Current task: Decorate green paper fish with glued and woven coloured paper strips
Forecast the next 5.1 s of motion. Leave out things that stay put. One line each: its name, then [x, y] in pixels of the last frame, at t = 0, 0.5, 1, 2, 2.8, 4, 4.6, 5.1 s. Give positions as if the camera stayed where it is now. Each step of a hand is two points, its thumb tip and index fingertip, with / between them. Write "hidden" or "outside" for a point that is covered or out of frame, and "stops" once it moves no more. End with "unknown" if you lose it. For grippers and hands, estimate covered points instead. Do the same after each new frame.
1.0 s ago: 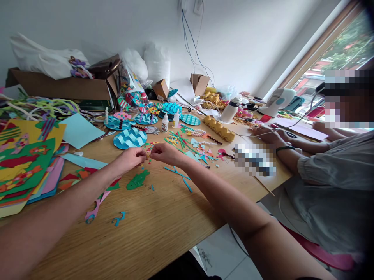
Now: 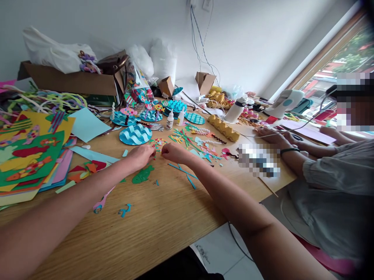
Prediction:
small yellow-orange paper strip: [160, 152] [161, 152] [151, 152] [151, 152] [152, 151] [151, 153] [149, 156] [142, 160]
left hand: [152, 158]/[153, 159] [154, 157]/[154, 160] [146, 154]/[147, 156] [148, 156]/[150, 157] [153, 155]/[154, 154] [152, 155]/[151, 158] [149, 160]/[148, 162] [143, 164]/[142, 166]
right hand: [165, 155]/[162, 157] [166, 156]/[163, 158] [158, 158]/[157, 158] [156, 158]/[155, 158] [154, 153]/[157, 157] [151, 154]/[154, 156] [152, 157]/[151, 160] [145, 161]/[146, 165]

